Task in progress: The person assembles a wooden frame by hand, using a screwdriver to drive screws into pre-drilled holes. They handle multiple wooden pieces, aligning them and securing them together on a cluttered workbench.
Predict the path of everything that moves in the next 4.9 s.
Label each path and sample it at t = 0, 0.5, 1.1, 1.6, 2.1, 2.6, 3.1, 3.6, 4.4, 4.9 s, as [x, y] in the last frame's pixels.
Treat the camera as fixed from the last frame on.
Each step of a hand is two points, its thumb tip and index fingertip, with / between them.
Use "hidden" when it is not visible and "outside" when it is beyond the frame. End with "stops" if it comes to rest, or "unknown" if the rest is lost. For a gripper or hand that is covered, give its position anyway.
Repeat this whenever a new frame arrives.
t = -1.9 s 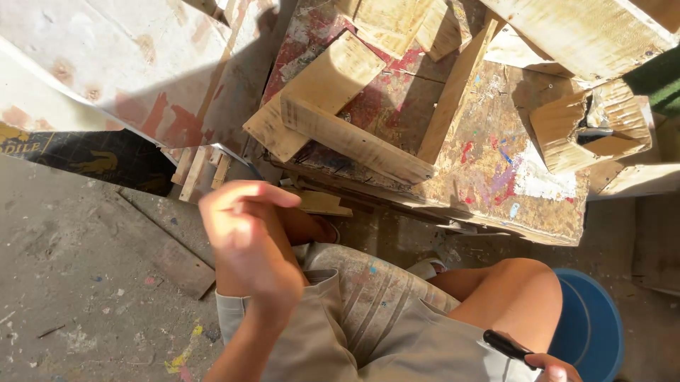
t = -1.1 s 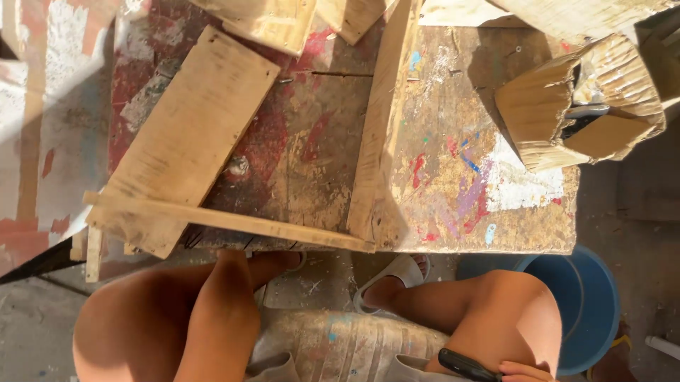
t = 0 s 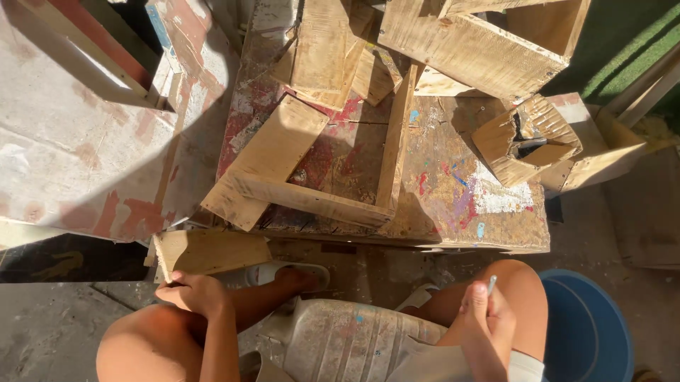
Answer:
black-handled screwdriver: [487, 297] [359, 205] [437, 250] [448, 253] [522, 280] [522, 338] [506, 335] [499, 330] [491, 330] [480, 329]
L-shaped wooden frame: [392, 164] [401, 150] [435, 173] [440, 170] [452, 203] [455, 232] [474, 229] [481, 221] [482, 222] [475, 222]
rectangular plywood plank: [212, 253] [197, 305] [225, 274] [218, 273] [205, 261] [285, 212] [288, 211] [318, 231] [341, 181] [343, 167]
left hand: [169, 279]/[174, 284] [57, 374]/[71, 355] [120, 333]/[128, 288] [111, 333]/[117, 292] [97, 309]/[107, 249] [231, 257]/[223, 246] [242, 244]/[221, 241] [266, 258]/[259, 256] [281, 207]/[292, 190] [343, 178]/[333, 161]
right hand: [481, 284]/[470, 311] [352, 219]/[366, 200] [439, 256]/[431, 239] [435, 256]/[434, 241] [477, 309]/[493, 271] [472, 353]/[490, 317] [448, 341]/[481, 294] [449, 334]/[490, 293] [441, 334]/[482, 294] [434, 332]/[474, 298]

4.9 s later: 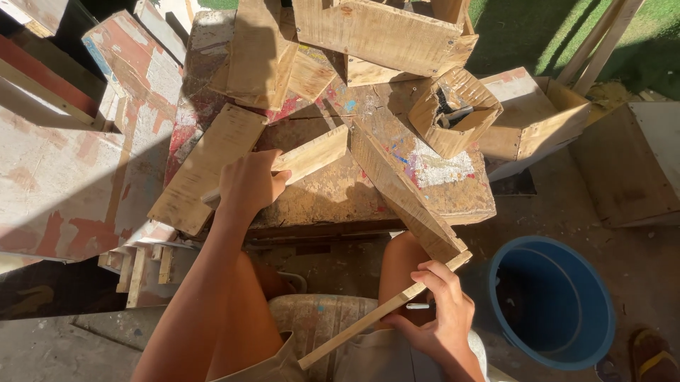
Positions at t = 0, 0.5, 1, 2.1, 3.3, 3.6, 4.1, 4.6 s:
L-shaped wooden frame: [414, 204] [417, 208] [416, 209] [416, 205] [423, 210] [428, 206] [427, 207] [420, 206]
rectangular plywood plank: [285, 166] [306, 153] [286, 185] [278, 155] [303, 156] [314, 168] [314, 164] [308, 179]
left hand: [286, 176]/[275, 161] [274, 173]/[284, 153] [254, 196]/[276, 170] [309, 174]/[277, 143] [291, 176]/[290, 160] [335, 216]/[327, 167] [362, 211]/[359, 180] [330, 239]/[350, 204]
right hand: [380, 315]/[414, 276] [379, 319]/[415, 277] [379, 320]/[415, 278] [384, 321]/[416, 283] [394, 315]/[423, 281] stops

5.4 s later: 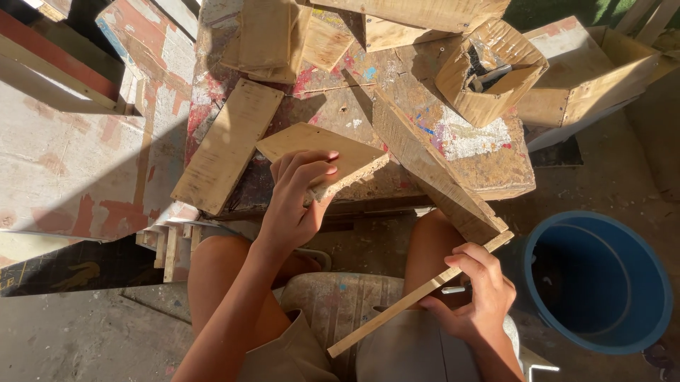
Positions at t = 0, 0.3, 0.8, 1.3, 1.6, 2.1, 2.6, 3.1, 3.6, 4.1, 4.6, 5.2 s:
black-handled screwdriver: [457, 290] [465, 302] [470, 341] [460, 350] [455, 350] [452, 348] [454, 346] [480, 337] [507, 327] [536, 68] [525, 69] [543, 157]
L-shaped wooden frame: [444, 178] [459, 178] [466, 183] [460, 189] [454, 191] [450, 192] [456, 192] [462, 186] [427, 200] [400, 185] [386, 247] [383, 257]
rectangular plywood plank: [319, 157] [321, 130] [275, 113] [291, 100] [281, 101] [277, 107] [297, 108] [309, 116] [307, 129] stops
left hand: [320, 184]/[335, 175] [317, 139]/[310, 127] [357, 93]/[360, 91] [378, 79]/[372, 86] [368, 79]/[367, 77] [362, 85]/[365, 78] [367, 83]/[372, 81] [349, 149]/[375, 125] [411, 148]/[387, 120] [380, 165]/[392, 144] [371, 240]/[381, 210] [374, 239]/[380, 218]
right hand: [414, 297]/[449, 259] [419, 304]/[455, 273] [416, 334]/[453, 304] [413, 341]/[446, 305] [408, 339]/[439, 308] [402, 338]/[435, 307] [405, 336]/[436, 305] [420, 307]/[433, 299] [422, 335]/[427, 303] [493, 74]/[494, 80] [491, 73]/[489, 82] [509, 125]/[504, 139]

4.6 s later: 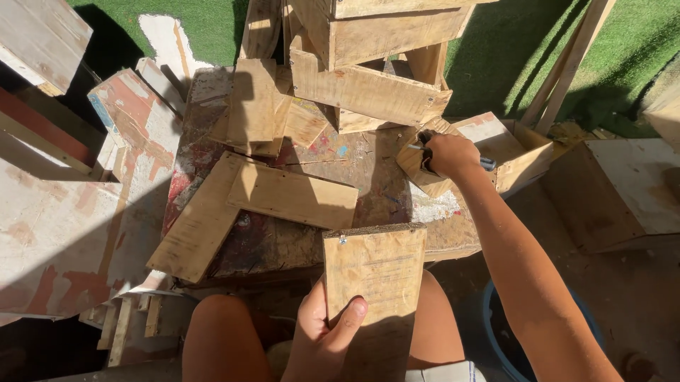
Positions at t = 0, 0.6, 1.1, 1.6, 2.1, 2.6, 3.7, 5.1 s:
black-handled screwdriver: [462, 156] [485, 228] [437, 341] [451, 359] [477, 344] [445, 313] [418, 291] [410, 289]
L-shaped wooden frame: [372, 308] [364, 317] [364, 313] [347, 305] [359, 307] [355, 307] [351, 309] [347, 320]
left hand: [360, 301]/[365, 274] [357, 301]/[359, 281] [353, 297]/[353, 281] [336, 290]/[341, 276] [349, 296]/[355, 283] [344, 294]/[350, 290] [343, 298]/[346, 294] [370, 271]/[370, 270]
right hand: [438, 157]/[436, 164] [457, 203]/[456, 214] [422, 338]/[422, 346] [429, 351]/[420, 344] [445, 342]/[445, 342] [404, 290]/[413, 292] [367, 270]/[377, 273] [365, 283]/[390, 269]

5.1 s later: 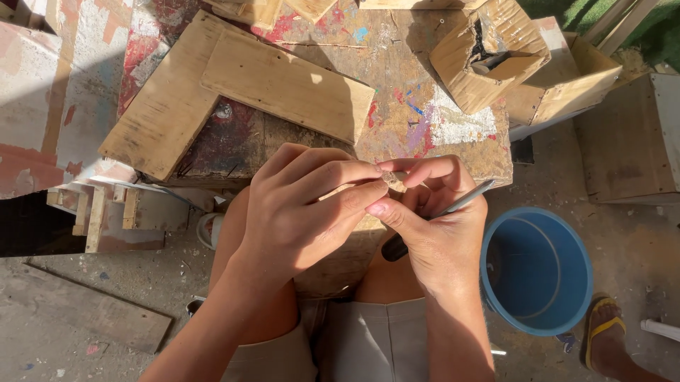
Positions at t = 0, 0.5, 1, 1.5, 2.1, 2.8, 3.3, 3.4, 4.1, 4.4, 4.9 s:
black-handled screwdriver: [430, 220] [444, 305] [451, 354] [432, 304] [437, 302] [472, 285] [556, 105] [523, 28] [483, 34] [576, 130] [450, 254]
L-shaped wooden frame: [338, 249] [344, 251] [351, 259] [343, 266] [344, 271] [353, 267] [367, 262] [368, 267] [359, 255] [358, 255] [345, 278]
small metal screw: [387, 178] [381, 193] [388, 193] [381, 198] [379, 204] hidden hidden hidden hidden hidden hidden
left hand: [381, 190]/[381, 188] [374, 182]/[378, 182] [379, 179]/[381, 189] [375, 184]/[374, 196] [376, 188]/[373, 201] [369, 204]/[388, 183] [376, 198]/[389, 182] [375, 206]/[390, 193] [367, 211]/[382, 194] [367, 211]/[382, 193] [375, 218]/[379, 200]
right hand: [369, 204]/[406, 191] [429, 371]/[413, 363] outside/[444, 336] [429, 329]/[447, 284] [439, 341]/[462, 281] [469, 323]/[481, 294] [525, 94]/[540, 126] [511, 38]/[513, 54] [491, 46]/[483, 44] [503, 125]/[509, 128] [373, 234]/[383, 231]

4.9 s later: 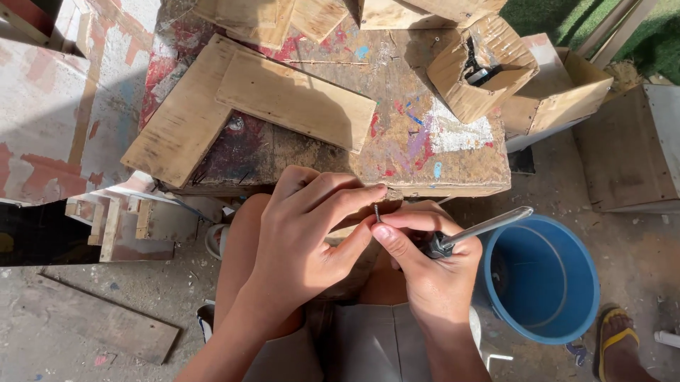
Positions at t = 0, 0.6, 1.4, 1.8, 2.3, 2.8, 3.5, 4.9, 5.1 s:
black-handled screwdriver: [446, 243] [438, 234] [406, 311] [418, 316] [464, 315] [465, 315] [462, 326] [449, 327] [464, 328]
L-shaped wooden frame: [351, 263] [348, 260] [351, 260] [355, 262] [373, 246] [372, 261] [356, 315] [353, 312] [359, 309]
small metal screw: [376, 213] [366, 216] [378, 223] [382, 225] [404, 233] [397, 232] [390, 242] [383, 235] [387, 240]
left hand: [376, 210]/[379, 193] [365, 199]/[374, 202] [360, 204]/[378, 216] [364, 208]/[380, 215] [388, 221]/[404, 221] [381, 223]/[391, 230] [377, 231]/[392, 237] [372, 236]/[380, 214] [374, 238]/[381, 210]
right hand: [376, 228]/[384, 224] [373, 218]/[379, 214] [404, 319]/[404, 288] [418, 323]/[420, 295] [461, 337]/[463, 288] [467, 340]/[480, 303] [472, 355]/[485, 332] [456, 350]/[467, 354] [460, 345]/[459, 342]

